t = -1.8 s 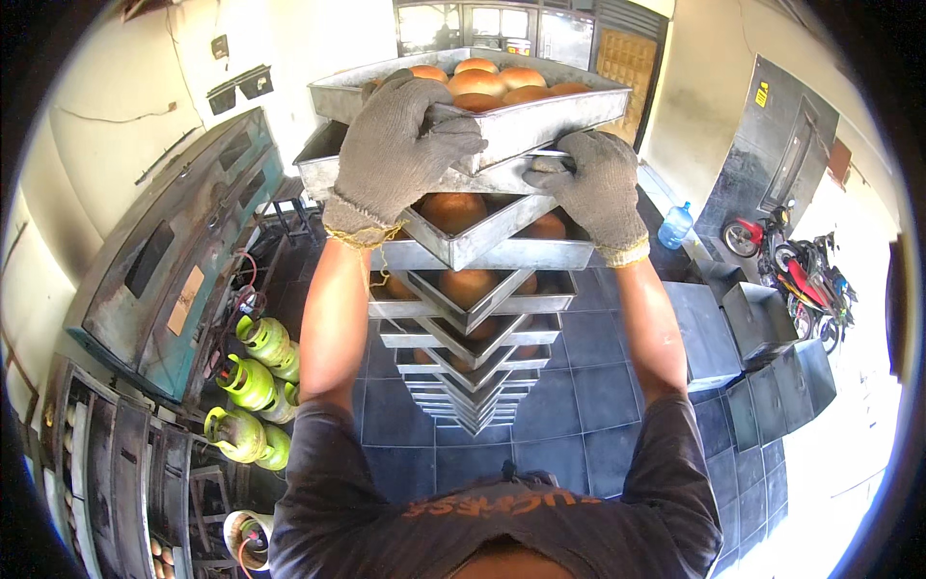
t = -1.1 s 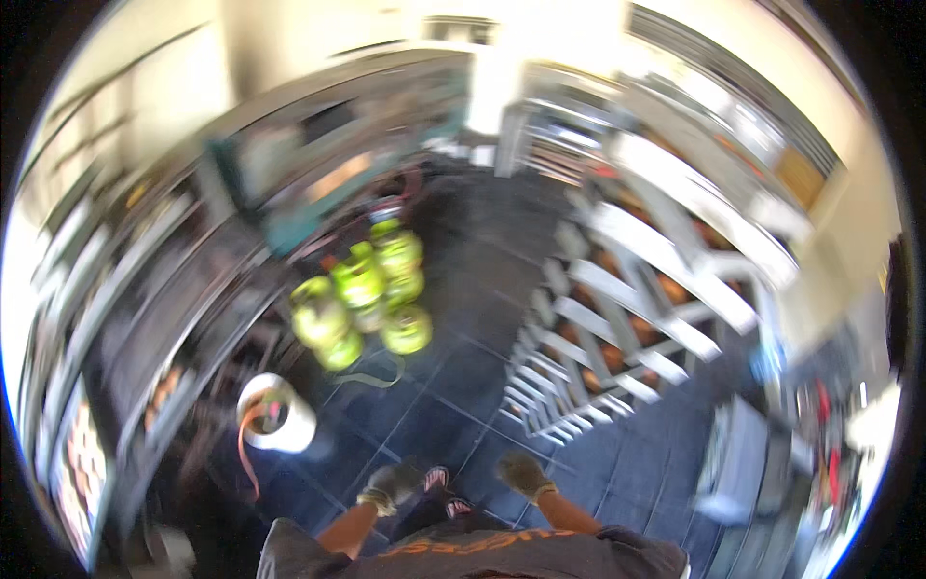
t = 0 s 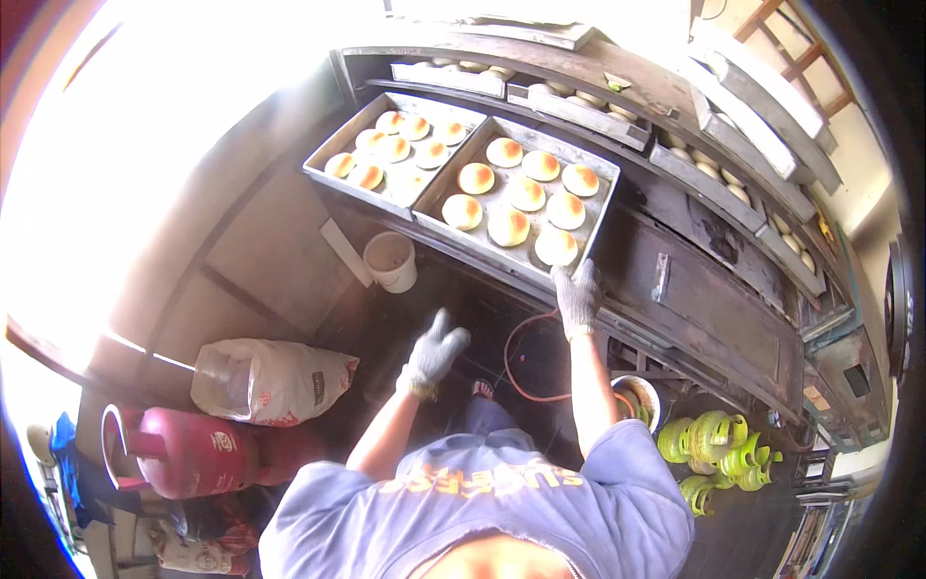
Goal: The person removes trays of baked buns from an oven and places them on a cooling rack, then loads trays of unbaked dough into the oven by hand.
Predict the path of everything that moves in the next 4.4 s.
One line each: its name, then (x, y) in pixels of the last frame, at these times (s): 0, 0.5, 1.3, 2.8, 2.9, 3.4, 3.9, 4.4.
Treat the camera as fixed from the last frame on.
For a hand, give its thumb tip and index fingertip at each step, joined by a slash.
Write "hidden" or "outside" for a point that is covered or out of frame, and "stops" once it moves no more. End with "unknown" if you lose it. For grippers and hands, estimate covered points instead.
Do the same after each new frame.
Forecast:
metal tray of baked buns: (521, 195) (516, 195) (726, 565) hidden hidden hidden hidden hidden
metal tray of baked buns: (392, 149) (388, 149) (540, 213) hidden hidden hidden hidden hidden
left hand: (456, 332)/(436, 315) (395, 205)/(400, 212) (420, 322)/(419, 315) unknown
right hand: (557, 272)/(579, 268) (569, 270)/(572, 271) outside unknown

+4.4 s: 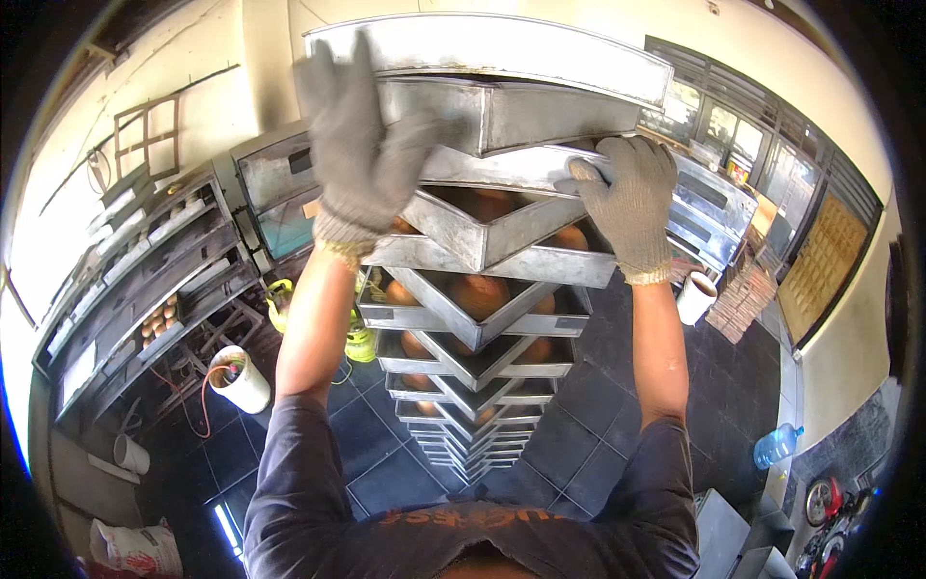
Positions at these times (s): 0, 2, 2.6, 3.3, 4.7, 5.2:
metal tray of baked buns: (161, 321) (161, 321) (161, 321) hidden (163, 383) (127, 345)
metal tray of baked buns: hidden hidden hidden hidden (212, 337) (173, 293)
left hand: (441, 119)/(385, 58) (231, 522)/(223, 525) (210, 529)/(214, 531) (184, 371)/(182, 371) (160, 417)/(164, 417) (116, 378)/(122, 377)
right hand: (580, 163)/(605, 156) (370, 483)/(377, 485) (198, 370)/(207, 363) (221, 308)/(228, 303) (223, 351)/(227, 352) (186, 307)/(189, 310)

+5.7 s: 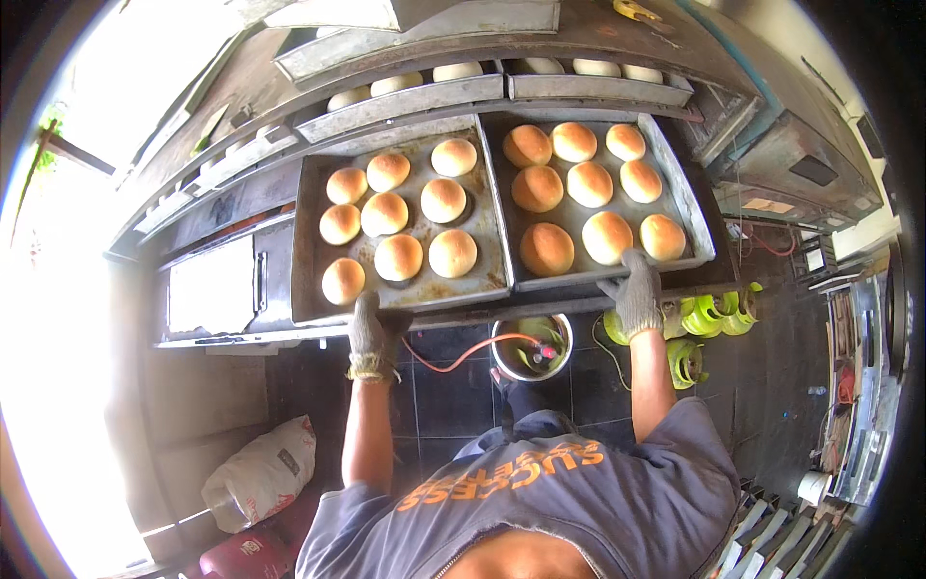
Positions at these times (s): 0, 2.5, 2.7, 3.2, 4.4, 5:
metal tray of baked buns: (398, 217) hidden hidden hidden (290, 426) (290, 426)
metal tray of baked buns: (593, 191) hidden hidden hidden (355, 456) (355, 456)
metal tray of baked buns: hidden (215, 327) (215, 327) hidden (181, 364) (199, 389)
metal tray of baked buns: hidden (273, 322) (281, 324) hidden (221, 371) (252, 379)
left hand: (367, 286)/(383, 289) (318, 501)/(323, 504) (292, 512)/(295, 515) (257, 332)/(251, 322) (185, 396)/(195, 393) (185, 395)/(189, 387)
right hand: (630, 244)/(622, 242) (264, 303)/(272, 291) (266, 320)/(276, 314) (330, 318)/(338, 311) (264, 399)/(275, 385) (263, 360)/(275, 355)

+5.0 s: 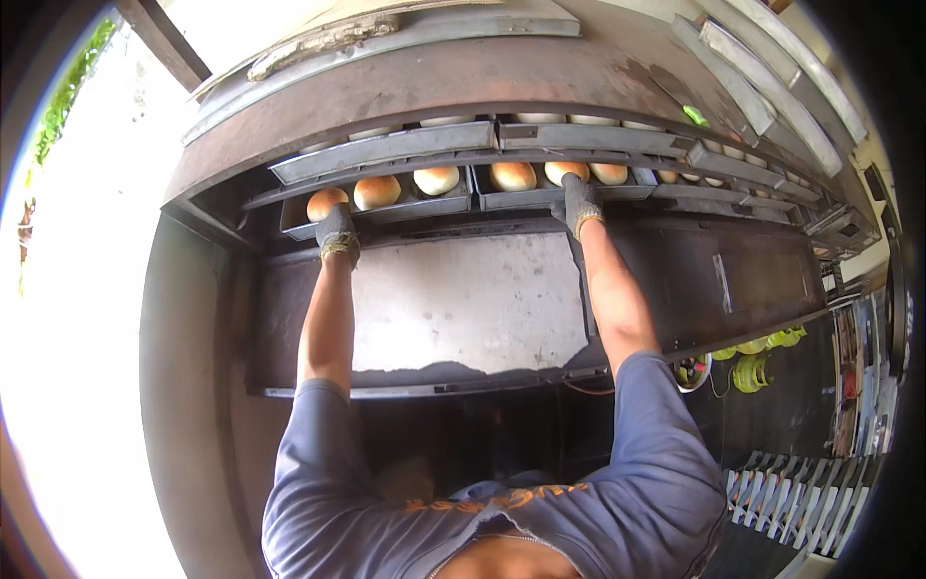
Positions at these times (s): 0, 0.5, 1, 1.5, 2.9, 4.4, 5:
metal tray of baked buns: (379, 200) (344, 81) stops
metal tray of baked buns: (561, 181) (552, 71) stops
metal tray of dough balls: (383, 148) (373, 151) (389, 160) (382, 367) hidden hidden hidden
metal tray of dough balls: (590, 136) (573, 137) (581, 144) (597, 394) hidden hidden hidden
metal tray of dough balls: (731, 162) (731, 162) (731, 162) (731, 162) (731, 162) (724, 114) (771, 373)
metal tray of dough balls: (793, 188) (793, 188) (793, 188) (793, 188) (793, 188) (804, 160) (866, 375)
left hand: (341, 201)/(342, 203) (339, 150)/(323, 143) (348, 210)/(359, 218) (335, 467)/(337, 451) (507, 515)/(496, 489) (720, 110)/(713, 114) (767, 477)/(761, 466)
right hand: (567, 176)/(563, 186) (562, 135)/(572, 113) (595, 190)/(599, 185) (613, 475)/(603, 460) (582, 492)/(585, 461) (810, 164)/(798, 158) (844, 409)/(837, 404)

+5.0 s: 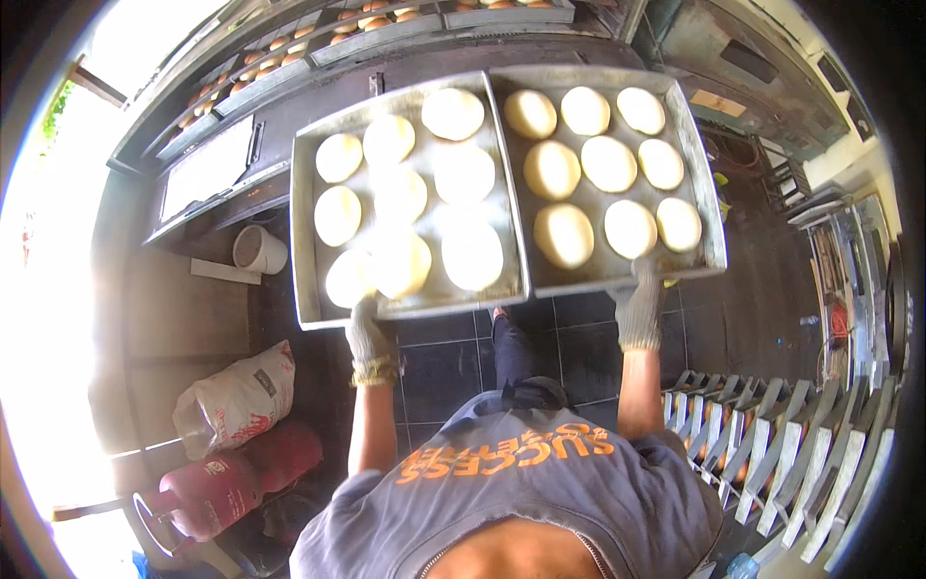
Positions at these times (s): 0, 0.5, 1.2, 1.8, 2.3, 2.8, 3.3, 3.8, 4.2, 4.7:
metal tray of dough balls: (605, 177) (566, 177) hidden hidden hidden hidden hidden hidden hidden hidden
metal tray of dough balls: hidden hidden hidden hidden outside outside outside (525, 10) outside outside
left hand: (366, 298)/(380, 290) (388, 255)/(397, 252) (404, 150)/(402, 149) (444, 346)/(433, 325) (354, 223)/(336, 215) (341, 196)/(327, 191) (217, 78)/(253, 48) (449, 49)/(439, 30) (432, 3)/(428, 7) (442, 44)/(417, 44)
right hand: (643, 259)/(638, 254) (589, 218)/(588, 216) (530, 150)/(538, 142) (510, 233)/(509, 237) outside outside (625, 42)/(618, 24) (633, 61)/(627, 55) outside outside

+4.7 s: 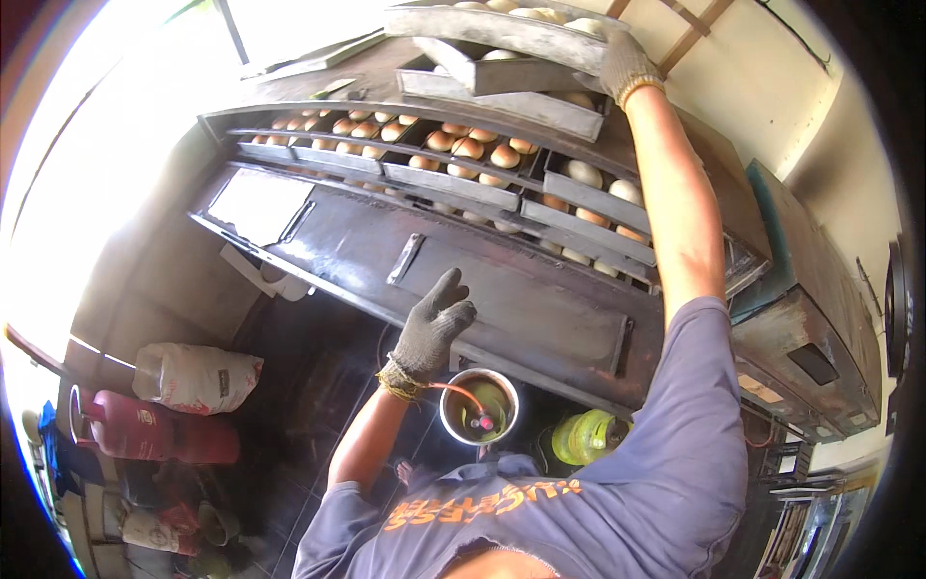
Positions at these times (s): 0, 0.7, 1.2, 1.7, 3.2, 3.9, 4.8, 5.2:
metal tray of dough balls: (600, 188) (600, 188) (600, 188) (613, 194) (554, 173) stops
metal tray of dough balls: (499, 29) (366, 293) (443, 176) (475, 155) (410, 136) stops
metal tray of dough balls: (499, 69) (499, 69) (499, 69) (499, 69) (279, 183) (337, 131) stops
metal tray of dough balls: (499, 101) (499, 101) (499, 101) (499, 101) (499, 101) (494, 75) (232, 176) (186, 213)
left hand: (464, 306)/(452, 272) (224, 328)/(233, 297) (347, 200)/(352, 180) (437, 140)/(420, 130) (223, 211)/(232, 200) (267, 157)/(275, 151) (151, 204)/(173, 200) (160, 245)/(159, 237)
right hand: (584, 59)/(588, 26) (517, 445)/(533, 411) (521, 224)/(520, 221) (581, 193)/(586, 197) (316, 232)/(320, 207) (460, 84)/(475, 78) (173, 270)/(188, 255) (191, 258)/(203, 237)

